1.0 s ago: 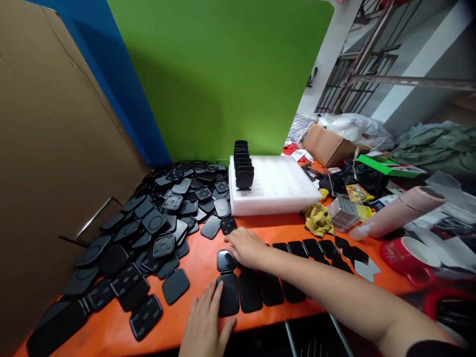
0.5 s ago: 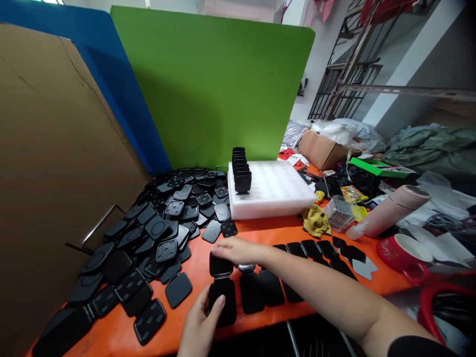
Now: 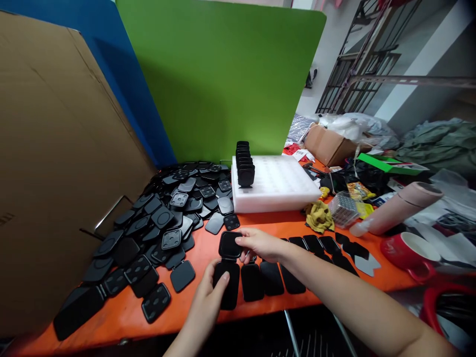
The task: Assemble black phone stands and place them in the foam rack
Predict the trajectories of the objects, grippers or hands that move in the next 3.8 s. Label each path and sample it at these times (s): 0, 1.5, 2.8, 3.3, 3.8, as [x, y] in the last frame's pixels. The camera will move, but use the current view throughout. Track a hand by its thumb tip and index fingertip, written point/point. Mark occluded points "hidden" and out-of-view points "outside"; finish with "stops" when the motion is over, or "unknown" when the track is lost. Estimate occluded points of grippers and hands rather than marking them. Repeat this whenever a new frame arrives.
black folding phone stand: [228, 270] [250, 175] [247, 180] stops
black folding phone stand: [251, 278] [251, 278] [287, 163] [257, 143] [258, 147]
left hand: [230, 270]/[227, 259] [228, 231]/[231, 231] [242, 234]/[243, 230] unknown
right hand: [234, 242]/[233, 244] [257, 175]/[253, 175] [291, 164]/[284, 159] [256, 142]/[255, 141] [260, 146]/[258, 141]

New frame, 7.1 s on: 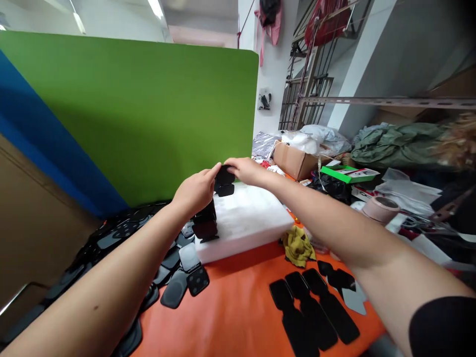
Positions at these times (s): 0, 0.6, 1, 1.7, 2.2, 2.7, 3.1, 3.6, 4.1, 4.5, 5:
black folding phone stand: [292, 317] [292, 317] [286, 297] [227, 275] [180, 207] [220, 183] [221, 193] [223, 193] [223, 193] hidden hidden
black folding phone stand: [312, 309] [312, 309] [307, 304] [268, 217] [221, 188] [220, 185] [219, 183] [219, 183] [219, 183] hidden hidden
black folding phone stand: [331, 303] [331, 303] [331, 303] [331, 303] [331, 303] [331, 303] [331, 303] [322, 310] [313, 316] [227, 196] [221, 199]
left hand: [214, 182]/[221, 165] [216, 183]/[220, 182] [310, 342]/[302, 298] [231, 273]/[231, 264] [178, 204]/[171, 196] [220, 176]/[220, 171] [216, 186]/[219, 185] [243, 226]/[248, 215] outside/[268, 347] [246, 329]/[252, 317] [246, 326]/[251, 316]
right hand: [229, 171]/[224, 170] [221, 183]/[218, 180] [308, 316]/[291, 287] [277, 220]/[268, 216] [222, 188]/[219, 186] [231, 181]/[223, 174] [225, 191]/[223, 191] unknown

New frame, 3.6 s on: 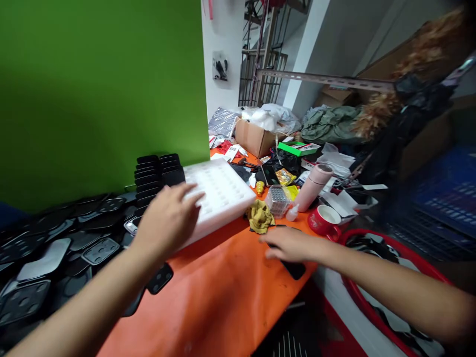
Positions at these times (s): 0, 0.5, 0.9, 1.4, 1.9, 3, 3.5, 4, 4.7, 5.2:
black folding phone stand: [276, 263] [273, 273] [174, 179] [172, 184] [175, 190] stops
black phone stand with dotted plate: [158, 277] [158, 277] [158, 277] [158, 277] [158, 277] [158, 277] [158, 277] [150, 269] outside outside
left hand: [199, 211]/[205, 198] [223, 331]/[235, 313] [214, 305]/[220, 292] stops

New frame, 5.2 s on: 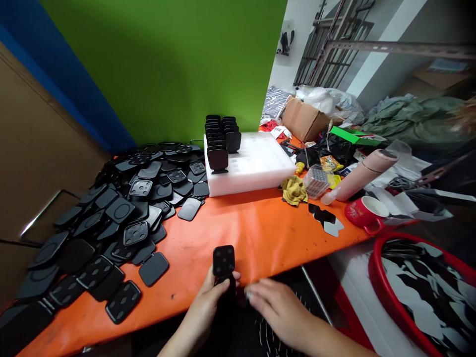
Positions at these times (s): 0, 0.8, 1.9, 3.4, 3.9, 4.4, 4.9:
black phone stand with dotted plate: [225, 278] [226, 267] [224, 269] [213, 265] [222, 273] [217, 237] [217, 237]
thin metal hand tool: [248, 296] [232, 268] [228, 257] [232, 273] [241, 269] [258, 254] [250, 247]
left hand: [230, 279]/[233, 267] [231, 276]/[228, 251] [224, 289]/[223, 253] [216, 259]/[220, 257] [227, 286]/[235, 268] [211, 229]/[206, 213] [188, 267]/[183, 252]
right hand: [253, 300]/[249, 306] [222, 272]/[225, 273] [229, 253]/[230, 268] [229, 259]/[224, 271] [236, 258]/[239, 270] [257, 240]/[253, 251] [242, 244]/[242, 250]

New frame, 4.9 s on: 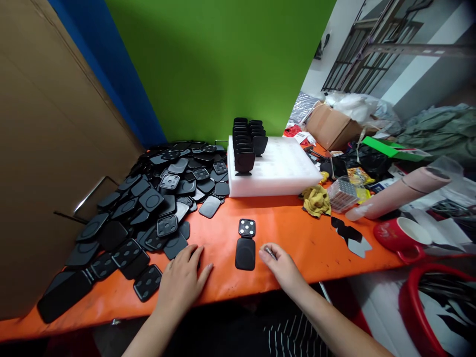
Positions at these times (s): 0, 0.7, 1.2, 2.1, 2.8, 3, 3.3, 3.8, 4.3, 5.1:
black phone stand with dotted plate: hidden [191, 266] [232, 309] [236, 275] [236, 273] [237, 266] [236, 263] [241, 269] [242, 278] [222, 273]
thin metal hand tool: [270, 253] [260, 239] [258, 259] [245, 262] [247, 253] [241, 264] [244, 265] [248, 250] [257, 264] [237, 259]
left hand: [208, 263]/[203, 248] [186, 298]/[202, 277] [224, 301]/[232, 307] [239, 293]/[241, 262] [243, 286]/[242, 265] [242, 281]/[236, 254] [241, 282]/[238, 253] [242, 291]/[239, 256] [241, 298]/[246, 265] [228, 266]/[232, 261]
right hand: [262, 249]/[261, 254] [256, 238]/[253, 237] [258, 258]/[249, 262] [239, 269]/[243, 270] [251, 257]/[243, 261] [243, 269]/[241, 276] [238, 272]/[245, 277] [250, 252]/[248, 266] [246, 261]/[250, 273] [240, 256]/[236, 270]

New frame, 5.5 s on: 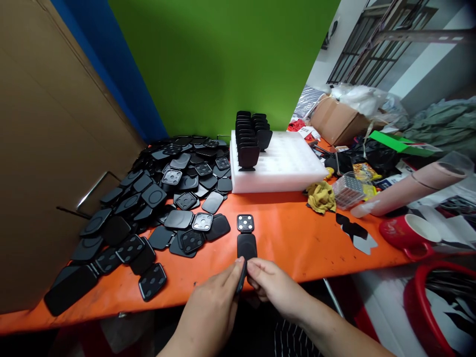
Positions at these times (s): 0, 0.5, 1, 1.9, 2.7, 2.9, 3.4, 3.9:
black phone stand with dotted plate: [242, 278] [227, 262] [247, 271] [260, 258] [266, 236] stops
black phone stand with dotted plate: [187, 243] [187, 243] [187, 243] [187, 243] [187, 243] [187, 243] [187, 243] [153, 217]
thin metal hand tool: [251, 270] [251, 262] [258, 267] [291, 250] [272, 231] [283, 225] [284, 224] [224, 223]
left hand: [231, 292]/[247, 259] [233, 261]/[237, 254] [245, 277]/[254, 262] [257, 257]/[258, 247] [268, 256]/[261, 229] [269, 255]/[262, 228] [187, 230]/[201, 209] [168, 218]/[153, 200]
right hand: [248, 260]/[253, 280] [253, 253]/[245, 269] [256, 258]/[257, 274] [276, 257]/[276, 259] [267, 232]/[271, 232] [276, 222]/[274, 228] [283, 224]/[278, 225] [221, 234]/[221, 221]

